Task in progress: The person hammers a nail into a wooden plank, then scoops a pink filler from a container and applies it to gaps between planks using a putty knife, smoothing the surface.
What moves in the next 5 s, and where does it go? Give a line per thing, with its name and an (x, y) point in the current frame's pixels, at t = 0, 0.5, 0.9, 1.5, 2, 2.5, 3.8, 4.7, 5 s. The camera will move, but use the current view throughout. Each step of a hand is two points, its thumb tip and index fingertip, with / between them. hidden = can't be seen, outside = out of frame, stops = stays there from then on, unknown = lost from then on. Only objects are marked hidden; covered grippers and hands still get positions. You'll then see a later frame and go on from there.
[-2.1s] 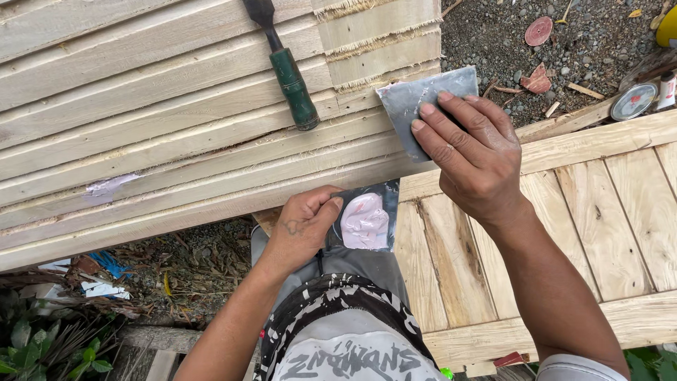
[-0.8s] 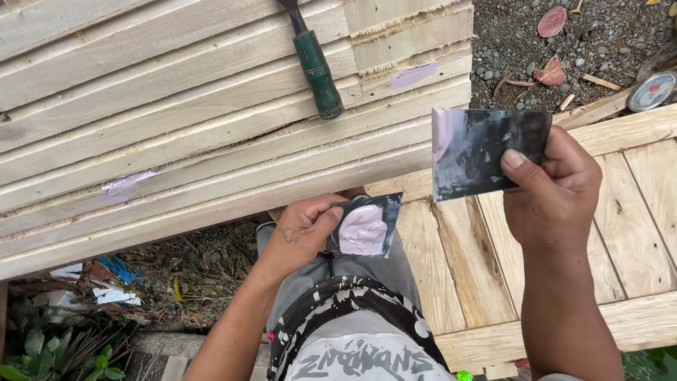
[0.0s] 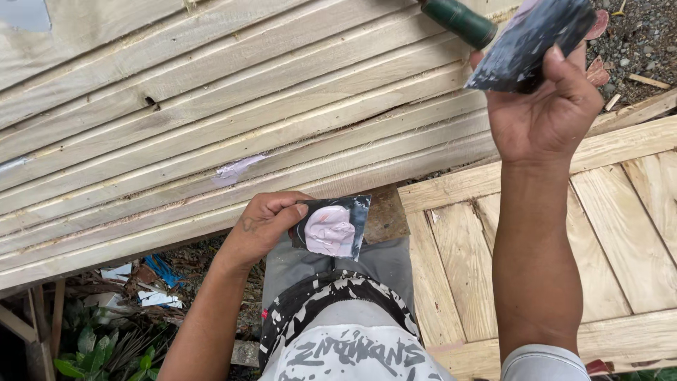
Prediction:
dark metal scraper plate with a mound of pink filler: (332, 226) (302, 217) (187, 177) (148, 127) (130, 115) (128, 125) (290, 141) (263, 100) (255, 96)
metal putty scraper blade with pink-smeared edge: (532, 42) (484, 176) (516, 177) (365, 159) (357, 132) (350, 109) (309, 198) (392, 141) (386, 130)
green-handled chisel: (436, 8) outside stops
left hand: (304, 212)/(320, 211) (263, 200)/(278, 196) (130, 152)/(156, 150) (74, 88)/(104, 89) (58, 67)/(92, 79) (63, 79)/(96, 85) (266, 111)/(285, 124) (226, 64)/(243, 67) (217, 58)/(233, 60)
right hand: (545, 63)/(559, 11) (500, 184)/(496, 161) (518, 199)/(520, 173) (363, 170)/(382, 152) (355, 137)/(382, 121) (343, 106)/(371, 96) (306, 234)/(307, 199) (386, 153)/(390, 148) (377, 143)/(386, 137)

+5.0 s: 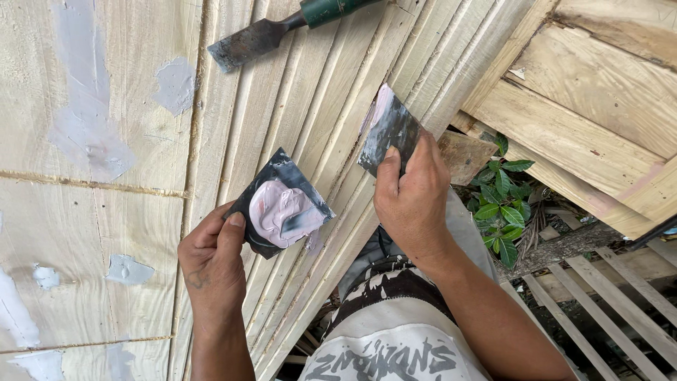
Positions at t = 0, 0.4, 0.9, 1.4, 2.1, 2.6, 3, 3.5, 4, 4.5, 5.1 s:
dark metal scraper plate with a mound of pink filler: (280, 206) (266, 212) (263, 223) (271, 231) (321, 218) (302, 226) (264, 226) (254, 233) (241, 240) (232, 248) (242, 264)
metal putty scraper blade with pink-smeared edge: (390, 133) (368, 125) (372, 167) (391, 162) (383, 248) (396, 260) (380, 188) (357, 177) (348, 182) (342, 174) (439, 194)
left hand: (237, 217)/(246, 201) (223, 223)/(232, 207) (218, 233)/(229, 217) (229, 242)/(239, 226) (287, 219)/(302, 208) (269, 228)/(284, 216) (224, 238)/(233, 222) (215, 245)/(225, 230) (203, 252)/(213, 237) (193, 260)/(203, 245) (202, 282)/(211, 264)
right hand: (393, 153)/(395, 139) (347, 152)/(379, 103) (378, 192)/(381, 165) (395, 187)/(394, 170) (410, 277)/(393, 246) (407, 267)/(394, 257) (384, 209)/(381, 199) (357, 204)/(374, 160) (348, 199)/(370, 154) (320, 188)/(357, 145) (444, 219)/(443, 212)

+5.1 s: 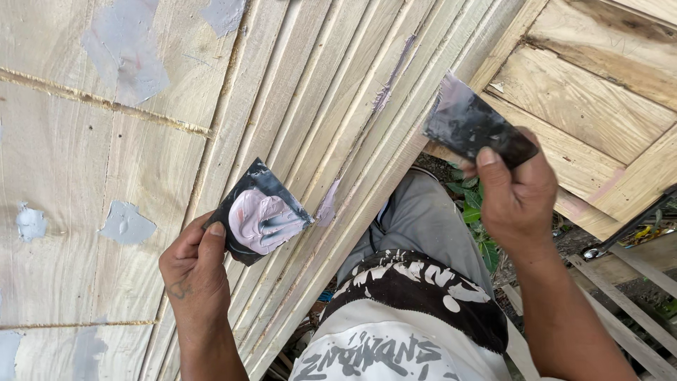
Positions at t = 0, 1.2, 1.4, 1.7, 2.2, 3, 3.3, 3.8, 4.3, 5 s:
dark metal scraper plate with a mound of pink filler: (259, 214) (428, 209) (430, 205) (431, 203) (429, 201) (433, 161) (457, 161) (478, 166) (493, 186) (427, 224)
metal putty scraper blade with pink-smeared edge: (476, 125) (399, 92) (395, 98) (393, 97) (392, 102) (506, 133) (519, 145) (651, 62) (513, 122) (472, 50)
left hand: (217, 227)/(226, 212) (408, 232)/(408, 218) (409, 229)/(411, 215) (410, 226)/(412, 212) (408, 224)/(410, 210) (408, 191)/(408, 173) (432, 184)/(432, 165) (435, 188)/(438, 169) (447, 195)/(452, 176) (400, 242)/(404, 228)
right hand: (480, 149)/(479, 144) (410, 71)/(407, 70) (407, 79)/(403, 78) (407, 78)/(402, 77) (406, 75)/(401, 79) (529, 119)/(509, 126) (559, 133)/(535, 146) (650, 65)/(643, 52) (520, 111)/(497, 83) (495, 57)/(479, 46)

